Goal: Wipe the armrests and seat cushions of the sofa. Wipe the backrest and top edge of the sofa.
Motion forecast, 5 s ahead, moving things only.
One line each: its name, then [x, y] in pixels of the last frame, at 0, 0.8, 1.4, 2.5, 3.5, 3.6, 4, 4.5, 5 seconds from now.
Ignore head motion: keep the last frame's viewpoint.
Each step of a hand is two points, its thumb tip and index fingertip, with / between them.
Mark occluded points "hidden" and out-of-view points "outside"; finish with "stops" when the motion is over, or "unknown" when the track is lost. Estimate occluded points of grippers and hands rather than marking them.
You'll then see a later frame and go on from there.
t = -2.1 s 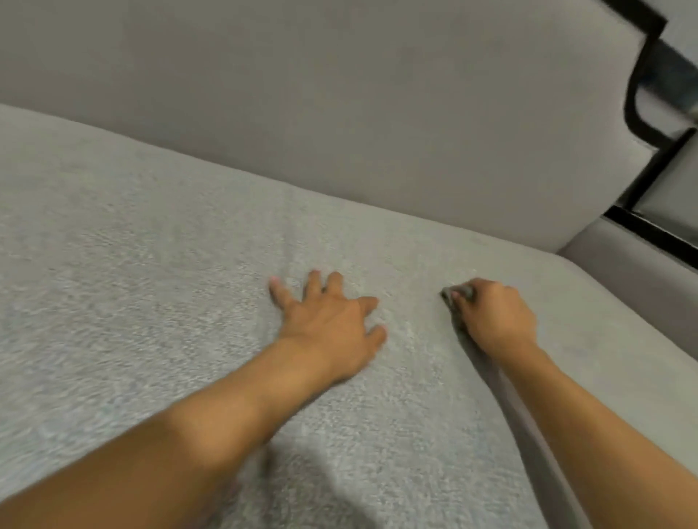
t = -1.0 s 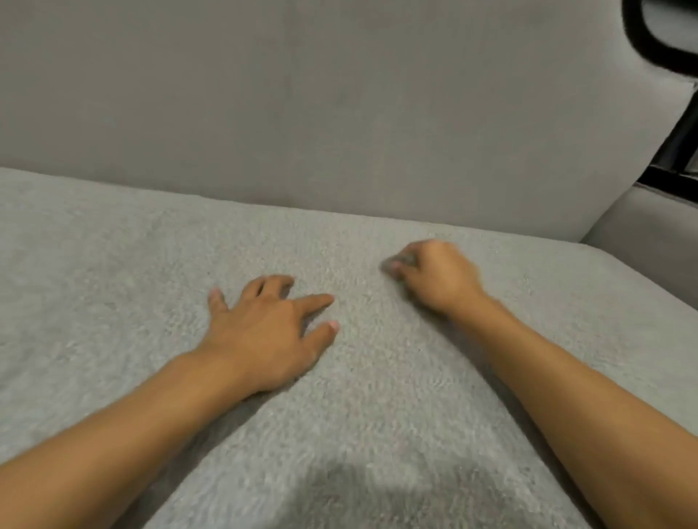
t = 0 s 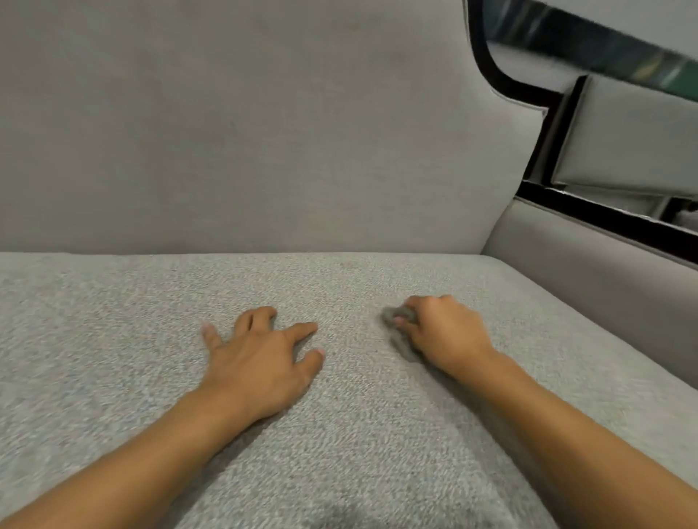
small gray cleaning cloth: [400, 324] [578, 329] [437, 281] [224, 296] [208, 304] [213, 282] outside outside outside
left hand: [325, 345]/[315, 314] [403, 334]/[385, 308] [413, 335]/[404, 310] [174, 326]/[165, 297] [177, 316]/[173, 291] [171, 286]/[170, 265] outside outside outside
right hand: [394, 317]/[404, 321] [589, 329]/[599, 341] [438, 277]/[445, 282] [221, 292]/[236, 303] [208, 294]/[218, 300] [209, 263]/[214, 269] outside outside outside

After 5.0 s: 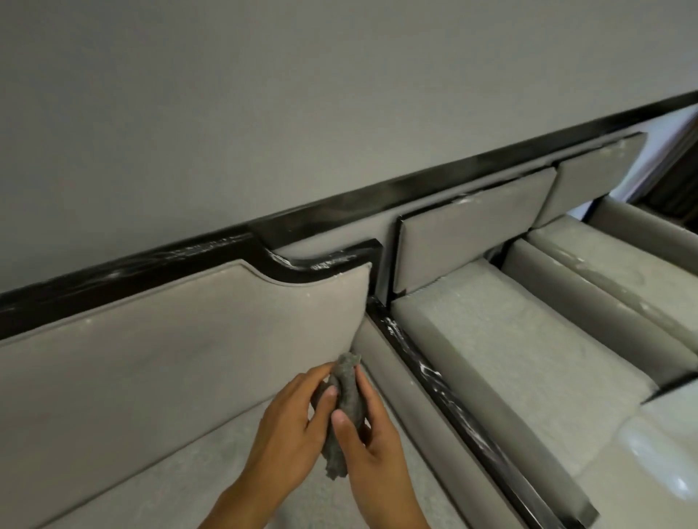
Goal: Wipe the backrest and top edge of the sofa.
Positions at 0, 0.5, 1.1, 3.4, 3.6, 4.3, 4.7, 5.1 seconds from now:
small gray cleaning cloth: [344, 406] [516, 487] outside [432, 377] [457, 407] [475, 430] [511, 479] [420, 362]
left hand: [333, 386]/[344, 363] [475, 457]/[475, 437] [539, 523]/[535, 489] [464, 457]/[441, 427] [469, 458]/[446, 426] [465, 454]/[445, 422] [425, 405]/[408, 387] [408, 381]/[392, 369]
right hand: [335, 413]/[353, 367] [499, 496]/[513, 466] outside/[562, 527] [438, 400]/[435, 372] [460, 426]/[459, 399] [485, 458]/[478, 429] [509, 496]/[508, 471] [421, 373]/[419, 352]

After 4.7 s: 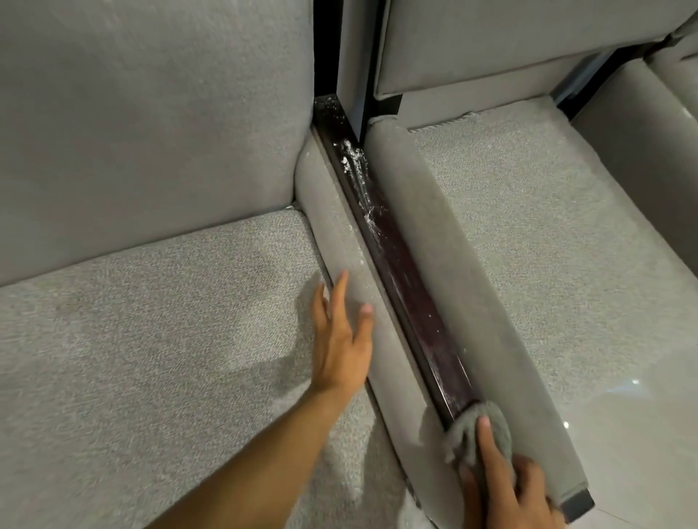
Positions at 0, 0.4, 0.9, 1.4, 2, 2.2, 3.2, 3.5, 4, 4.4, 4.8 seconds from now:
small gray cleaning cloth: [477, 437] [381, 230] [401, 271] [367, 192] [342, 139] [328, 105] [322, 122] [327, 108] [332, 179] [321, 178] [329, 204]
left hand: [371, 302]/[352, 268] [357, 259]/[337, 235] [347, 262]/[338, 234] [351, 260]/[340, 236] [349, 259]/[332, 227] [348, 256]/[332, 228] [347, 257]/[334, 230] stops
right hand: [464, 463]/[476, 423] [376, 250]/[386, 212] [398, 296]/[406, 263] [365, 204]/[382, 172] [333, 152]/[351, 121] [318, 111]/[343, 93] [321, 139]/[317, 114] [318, 120]/[327, 88] [343, 196]/[330, 168] [335, 190]/[325, 179] [355, 219]/[339, 215]

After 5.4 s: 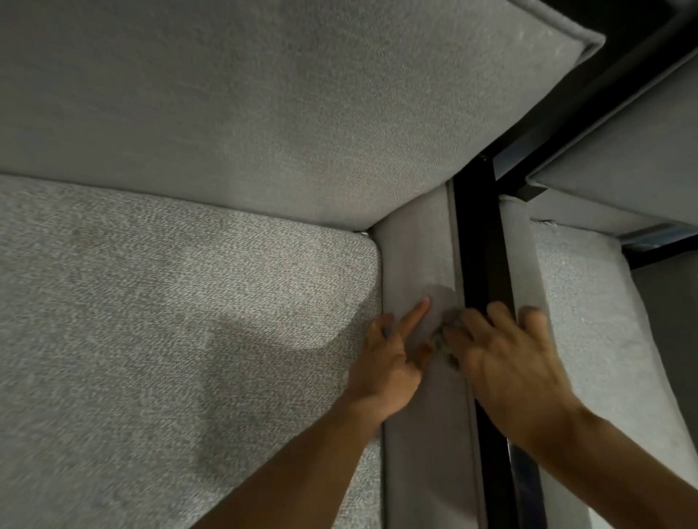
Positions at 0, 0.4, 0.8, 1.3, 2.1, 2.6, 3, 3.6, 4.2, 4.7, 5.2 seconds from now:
small gray cleaning cloth: [448, 336] [457, 406] [457, 443] outside outside outside outside outside outside [532, 519] [512, 409]
left hand: [438, 339]/[431, 294] [436, 332]/[431, 295] [437, 333]/[430, 295] [437, 334]/[430, 297] outside/[515, 489] outside/[499, 499] [479, 512]/[498, 487] [537, 435]/[507, 364] [556, 448]/[510, 365] [531, 432]/[502, 356] [485, 348]/[479, 303]
right hand: [490, 383]/[468, 352] [504, 440]/[477, 413] [495, 478]/[476, 431] outside outside outside unknown

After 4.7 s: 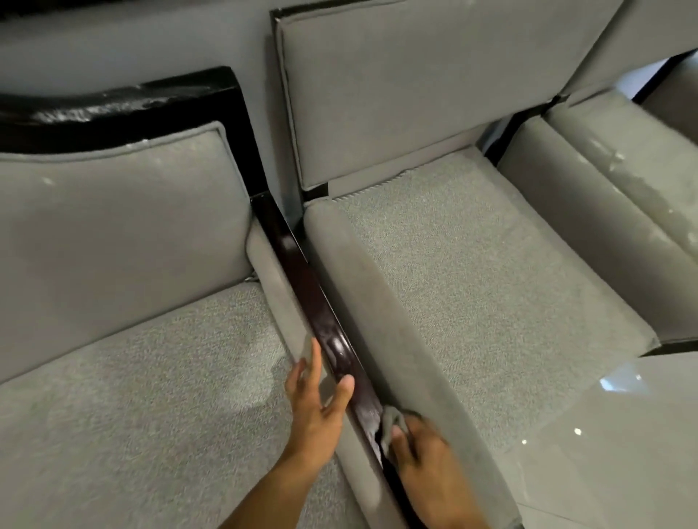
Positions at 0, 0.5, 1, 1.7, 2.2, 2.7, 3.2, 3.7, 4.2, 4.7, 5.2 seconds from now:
small gray cleaning cloth: [392, 429] [356, 360] [268, 207] [269, 207] [186, 93] [142, 90] [162, 87] [144, 93] [53, 107] [81, 106] [162, 89]
left hand: [352, 375]/[314, 335] [309, 333]/[289, 306] [274, 248]/[264, 228] [271, 237]/[258, 221] [169, 178]/[115, 230] [163, 176]/[106, 231] [163, 176]/[96, 227] [162, 179]/[96, 226] [117, 209]/[71, 241] outside outside
right hand: [389, 425]/[384, 414] [353, 365]/[356, 342] [267, 211]/[267, 191] [272, 212]/[260, 188] [201, 97]/[194, 76] [140, 86]/[152, 78] [158, 83]/[168, 72] [141, 88]/[152, 76] [45, 94]/[74, 95] [73, 108]/[95, 94] [156, 92]/[176, 85]

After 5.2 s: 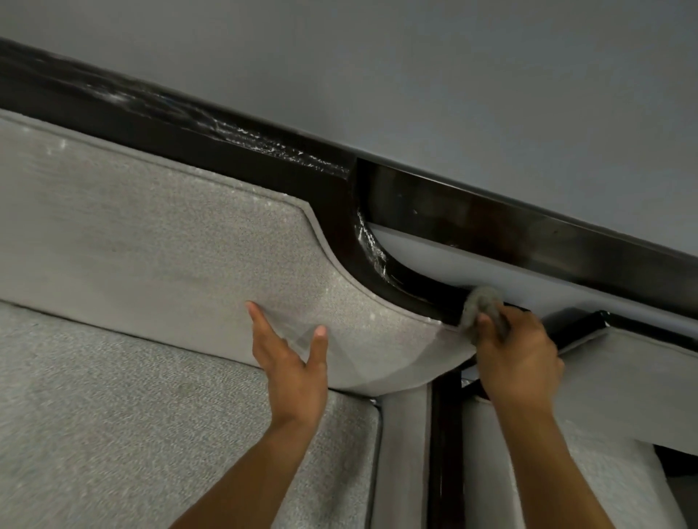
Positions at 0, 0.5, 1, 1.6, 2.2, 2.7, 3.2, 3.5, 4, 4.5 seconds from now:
small gray cleaning cloth: [483, 310] [396, 278] [365, 253] [366, 259] [356, 233] [361, 243] [455, 302] [347, 214] [309, 159] [256, 145]
left hand: [326, 326]/[249, 299] [329, 325]/[250, 298] [321, 291]/[232, 269] [307, 264]/[205, 199] [298, 240]/[211, 205] [297, 238]/[210, 207] [297, 239]/[210, 205] [297, 242]/[215, 210] [262, 205]/[174, 193] [258, 205]/[182, 204]
right hand: [483, 315]/[491, 309] [397, 274]/[395, 279] [369, 248]/[365, 238] [369, 252]/[363, 245] [363, 231]/[357, 228] [358, 249]/[360, 240] [456, 307]/[456, 308] [352, 204]/[341, 199] [308, 156]/[318, 129] [248, 135]/[254, 125]

